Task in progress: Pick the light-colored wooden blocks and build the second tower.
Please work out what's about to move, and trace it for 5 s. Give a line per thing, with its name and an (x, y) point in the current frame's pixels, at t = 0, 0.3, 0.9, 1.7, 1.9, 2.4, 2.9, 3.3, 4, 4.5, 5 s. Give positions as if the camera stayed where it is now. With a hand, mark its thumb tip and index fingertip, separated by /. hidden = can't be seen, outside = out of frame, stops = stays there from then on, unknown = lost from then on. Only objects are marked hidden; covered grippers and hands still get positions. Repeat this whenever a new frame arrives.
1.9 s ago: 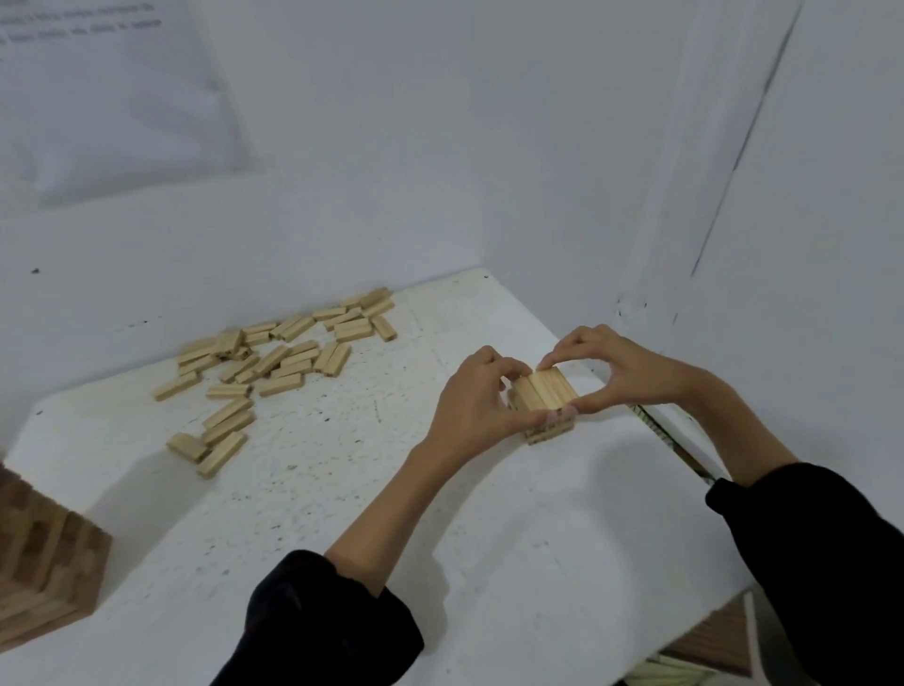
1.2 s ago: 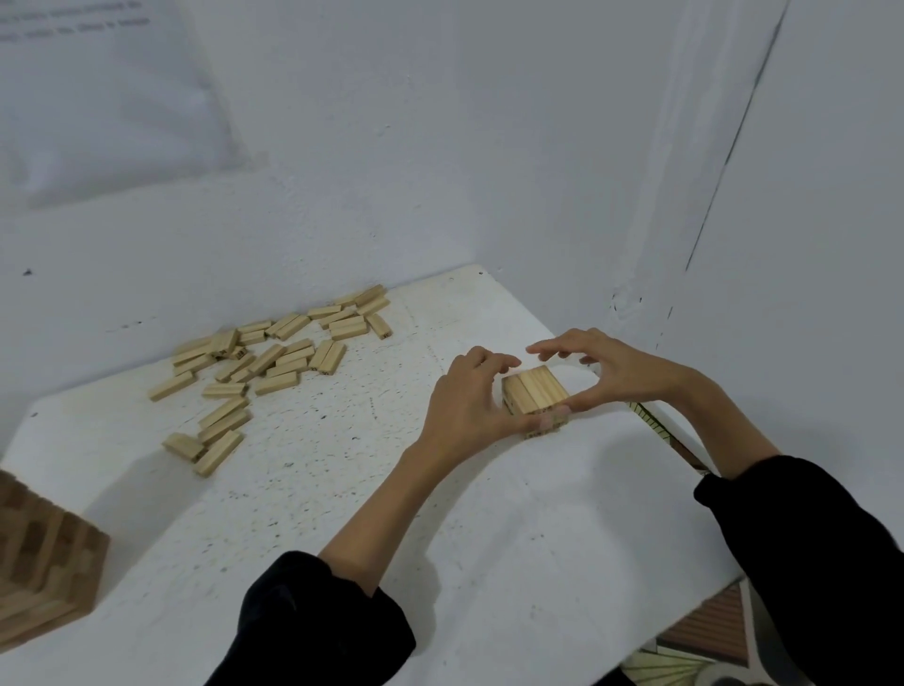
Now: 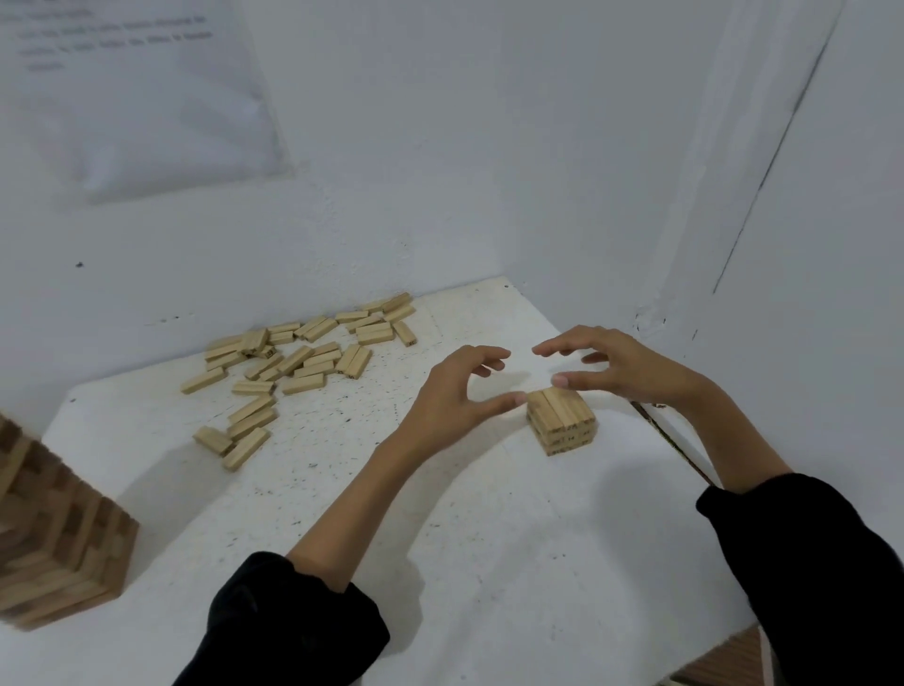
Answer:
pair of light wooden blocks: (355, 361) (355, 361) (355, 361) (354, 365) (364, 380) (390, 438) (382, 448) (377, 458) (371, 461) (371, 460) (378, 466)
light wooden block: (304, 383) (304, 383) (304, 383) (308, 383) (309, 383) (335, 411) (342, 434) (362, 441) (364, 440) (365, 441) (373, 446)
left hand: (525, 394)/(512, 353) (413, 370)/(409, 353) (323, 386)/(314, 368) (308, 397)/(303, 375) (302, 397)/(298, 378) (339, 413)/(333, 389) (402, 469)/(336, 407) (380, 471)/(349, 400) (358, 489)/(337, 421) (368, 487)/(361, 422) (373, 487)/(367, 433)
right hand: (550, 378)/(529, 350) (427, 370)/(422, 334) (333, 377)/(359, 322) (333, 378)/(353, 346) (342, 396)/(362, 364) (368, 459)/(387, 415) (437, 423)/(409, 402) (433, 433)/(414, 408) (404, 466)/(402, 440) (372, 491)/(373, 417) (383, 489)/(378, 429)

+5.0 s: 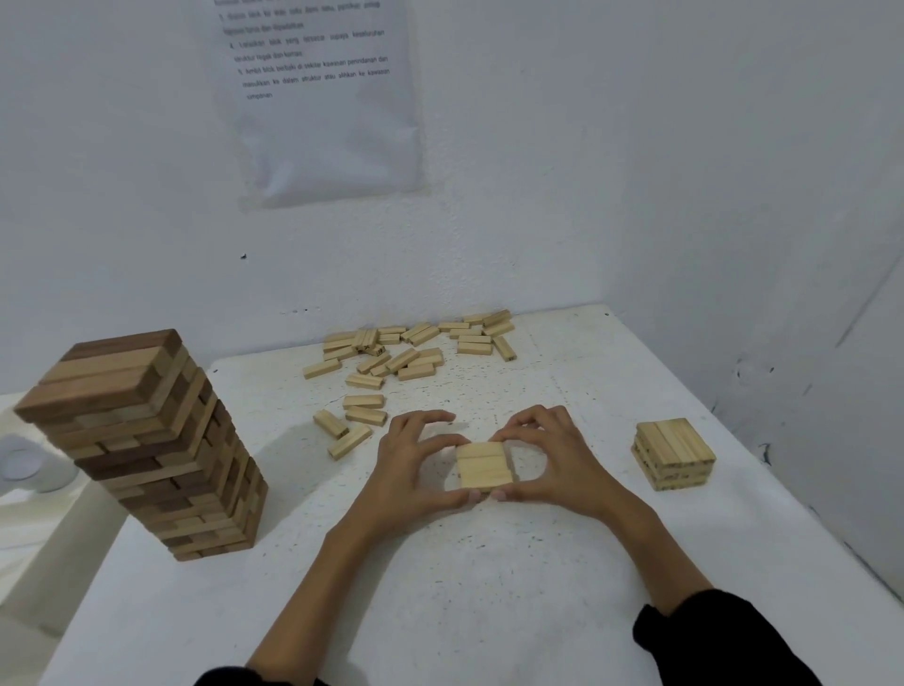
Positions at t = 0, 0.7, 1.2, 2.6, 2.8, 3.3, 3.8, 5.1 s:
pair of light wooden blocks: (484, 471) (677, 429) (678, 438) stops
light wooden block: (480, 451) (662, 408) (663, 419) stops
light wooden block: (503, 347) (503, 347) (503, 347) (503, 347) (503, 347) (503, 347) (503, 347) (501, 396)
light wooden block: (475, 348) (475, 348) (475, 348) (475, 348) (475, 348) (475, 348) (475, 348) (467, 400)
light wooden block: hidden hidden hidden hidden hidden (383, 367) (383, 367) (357, 374)
left hand: (482, 491)/(474, 438) (690, 452)/(654, 404) (689, 458)/(655, 409) (658, 417)/(693, 422) (656, 394)/(629, 397) (511, 352)/(493, 336) (473, 349)/(468, 331) (410, 360)/(404, 346)
right hand: (488, 494)/(485, 436) (689, 448)/(668, 397) (691, 455)/(672, 404) (748, 409)/(678, 403) (759, 392)/(694, 385) (560, 341)/(548, 332) (480, 354)/(499, 325) (481, 403)/(476, 388)

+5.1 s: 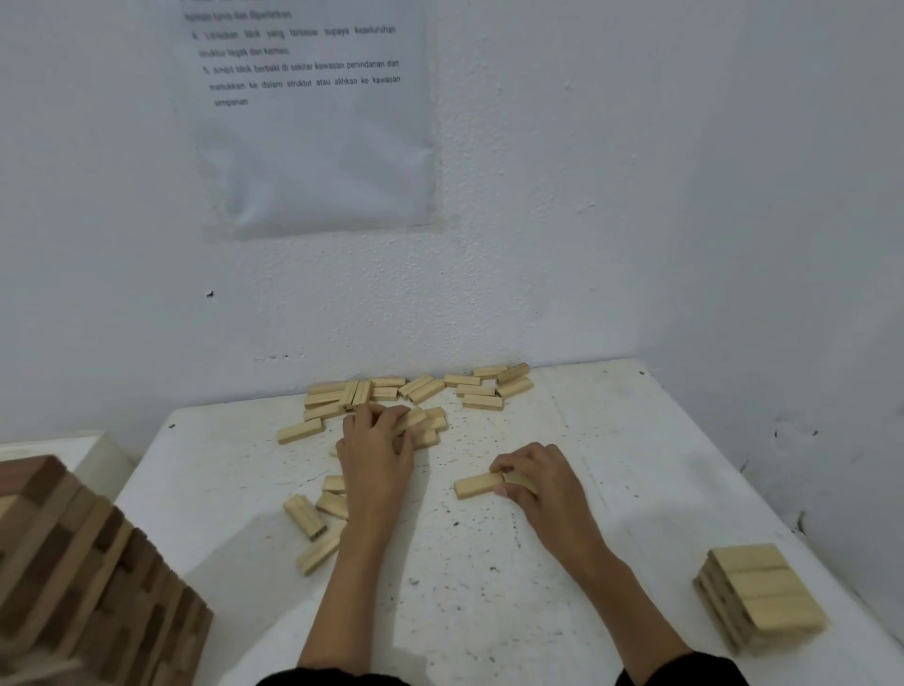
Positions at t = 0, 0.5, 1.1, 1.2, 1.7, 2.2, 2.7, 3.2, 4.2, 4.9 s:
light wooden block: (520, 482) (521, 580) (535, 587) (530, 587) (518, 597) (518, 607) (551, 595) (748, 560) (792, 577) (797, 577)
light wooden block: (477, 485) (487, 598) (502, 616) (502, 618) (498, 610) (497, 610) (529, 600) (727, 564) (772, 579) (773, 579)
light wooden block: (343, 447) (438, 535) (481, 624) (481, 627) (478, 615) (476, 611) (506, 600) (702, 566) (746, 577) (747, 577)
left hand: (409, 427)/(402, 408) (445, 535)/(447, 513) (505, 666)/(493, 587) (508, 675)/(486, 572) (504, 661)/(491, 562) (512, 659)/(493, 564) (547, 660)/(525, 558) (778, 633)/(701, 518) (842, 653)/(738, 532) (858, 663)/(744, 526)
right hand: (495, 489)/(489, 469) (504, 575)/(480, 557) (519, 597)/(527, 544) (530, 580)/(521, 534) (513, 638)/(500, 546) (502, 643)/(487, 559) (542, 625)/(516, 546) (750, 603)/(697, 509) (786, 606)/(744, 525) (792, 614)/(752, 520)

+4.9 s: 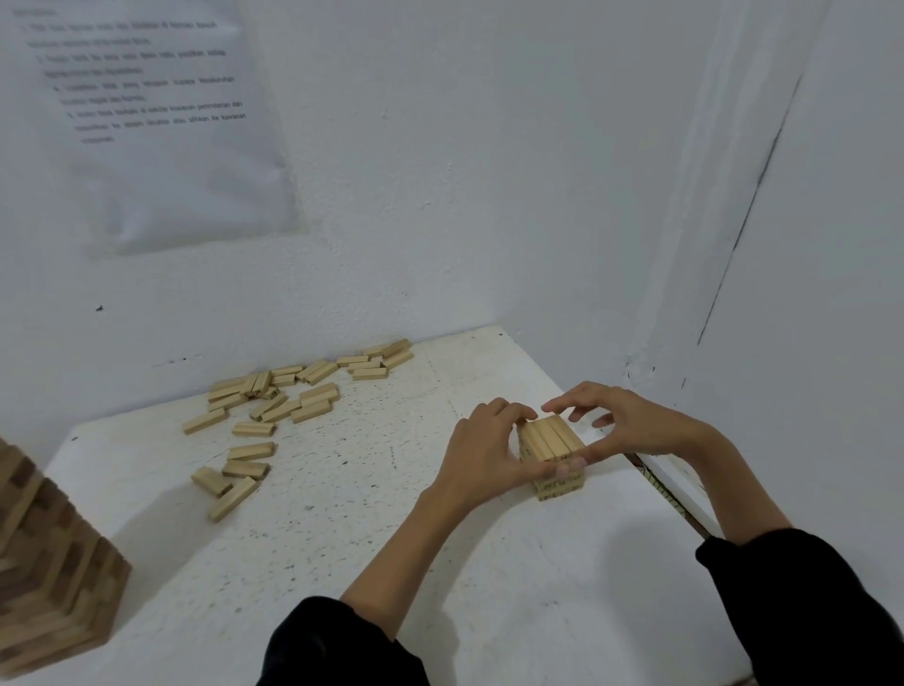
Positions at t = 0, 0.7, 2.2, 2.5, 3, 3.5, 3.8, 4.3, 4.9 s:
pair of light wooden blocks: (367, 371) (367, 371) (367, 371) (367, 371) (367, 371) (367, 371) (367, 371) (366, 379) (377, 417)
left hand: (580, 466)/(540, 413) (569, 470)/(540, 410) (565, 455)/(542, 405) (567, 456)/(536, 396) (422, 395)/(415, 374) (330, 422)/(318, 396) (328, 418)/(315, 393) (319, 419)/(313, 393) (323, 417)/(325, 396)
right hand: (566, 460)/(541, 407) (567, 467)/(542, 407) (568, 453)/(556, 414) (566, 445)/(552, 407) (442, 405)/(438, 377) (372, 401)/(388, 361) (367, 379)/(382, 350) (355, 386)/(372, 365) (363, 427)/(383, 406)

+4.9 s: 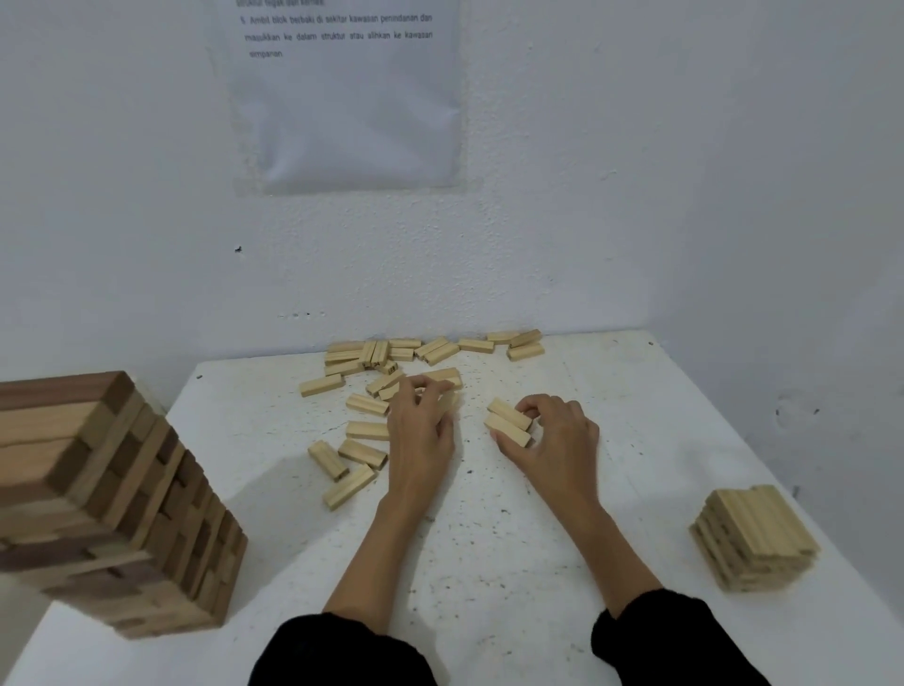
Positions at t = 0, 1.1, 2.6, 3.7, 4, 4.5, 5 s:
pair of light wooden blocks: (508, 423) (508, 561) (501, 558) (778, 503) (777, 511) (768, 520) (767, 518)
light wooden block: (446, 402) (486, 527) (497, 529) (768, 474) (764, 483) (753, 490) (751, 488)
left hand: (447, 409)/(451, 386) (517, 593)/(492, 478) (506, 602)/(480, 474) (776, 535)/(763, 457) (784, 541)/(760, 464) (777, 561)/(752, 461) (772, 560)/(747, 456)
right hand: (491, 431)/(517, 412) (534, 621)/(528, 512) (504, 592)/(497, 489) (788, 528)/(765, 456) (790, 535)/(767, 469) (791, 559)/(750, 457) (792, 553)/(764, 476)

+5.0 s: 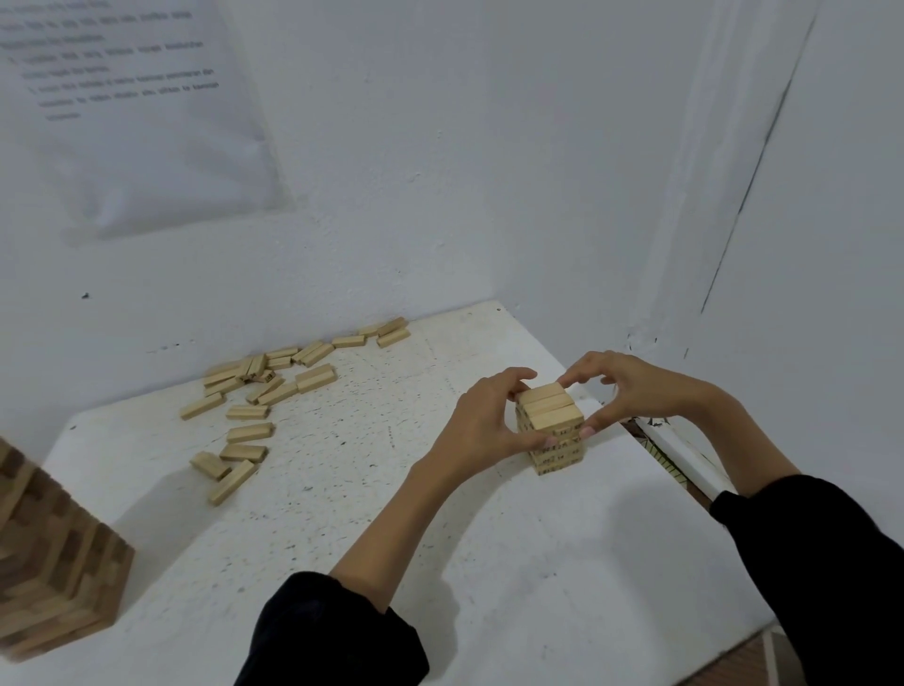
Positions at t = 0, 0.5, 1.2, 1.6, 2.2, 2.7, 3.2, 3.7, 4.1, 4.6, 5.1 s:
light wooden block: (393, 337) (393, 337) (393, 337) (393, 337) (386, 337) (379, 374) (359, 480) (359, 503) stops
light wooden block: (391, 325) (391, 325) (391, 325) (391, 325) (396, 328) (400, 384) (405, 466) (406, 493) (419, 481) (385, 500) (378, 497)
light wooden block: (318, 380) (318, 380) (318, 380) (318, 380) (318, 380) (326, 382) (311, 450) (326, 505) (342, 510) stops
left hand: (556, 440)/(535, 371) (561, 442)/(533, 361) (386, 374)/(378, 355) (345, 378)/(314, 351) (338, 379)/(308, 351) (335, 382)/(335, 381) (325, 443)/(323, 428) (335, 524)/(330, 485) (349, 539)/(347, 486) (367, 535)/(362, 466) (371, 537)/(349, 462)
right hand: (575, 433)/(553, 384) (572, 434)/(550, 378) (400, 372)/(411, 336) (369, 352)/(412, 312) (389, 343)/(387, 327) (371, 373)/(379, 371) (363, 480)/(351, 466) (362, 523)/(362, 479) (383, 504)/(395, 453) (381, 539)/(370, 476) (377, 528)/(367, 466)

